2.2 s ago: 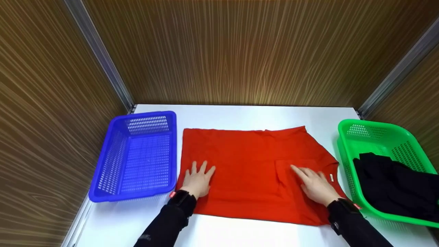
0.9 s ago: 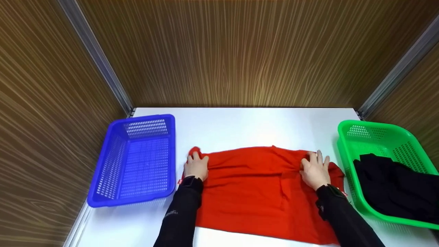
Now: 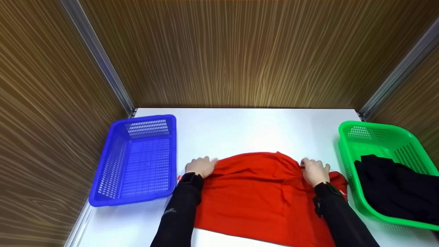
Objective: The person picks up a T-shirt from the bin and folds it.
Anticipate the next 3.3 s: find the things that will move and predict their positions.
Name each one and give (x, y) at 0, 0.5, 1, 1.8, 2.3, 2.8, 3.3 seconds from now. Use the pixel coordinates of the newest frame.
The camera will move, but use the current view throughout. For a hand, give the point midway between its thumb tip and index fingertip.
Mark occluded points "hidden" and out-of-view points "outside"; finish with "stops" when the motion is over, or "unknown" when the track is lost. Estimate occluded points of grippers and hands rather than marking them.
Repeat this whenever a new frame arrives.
red T-shirt: (263, 198) (263, 195) (264, 209) (263, 208) (264, 208) (264, 199) (263, 186)
left hand: (216, 162) (214, 155) (206, 179) (203, 174) (195, 181) (192, 137) (189, 129)
right hand: (306, 167) (316, 161) unknown

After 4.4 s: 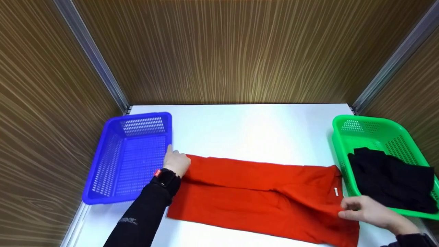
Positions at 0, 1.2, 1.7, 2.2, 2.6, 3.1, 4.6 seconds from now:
red T-shirt: (261, 198) (261, 197) (243, 190) (236, 181) (248, 170) (258, 163) (255, 154)
left hand: (189, 163) (204, 180) (205, 195) (226, 192) (243, 197) (245, 201) (232, 178)
right hand: (344, 209) (289, 196) (254, 178) (243, 173) (254, 164) (271, 160) (292, 180)

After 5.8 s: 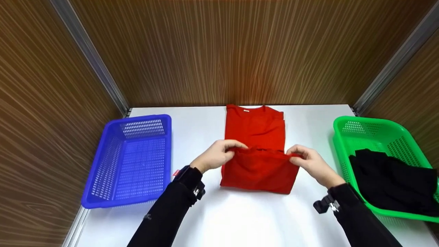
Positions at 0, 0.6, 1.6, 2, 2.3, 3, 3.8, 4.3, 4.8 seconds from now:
red T-shirt: (257, 151) (254, 150) (254, 146) (252, 156) (252, 175) (251, 182) (249, 182) stops
left hand: (243, 150) (229, 135) (224, 173) (220, 170) (217, 172) (226, 149) (221, 161) (218, 174) (218, 204)

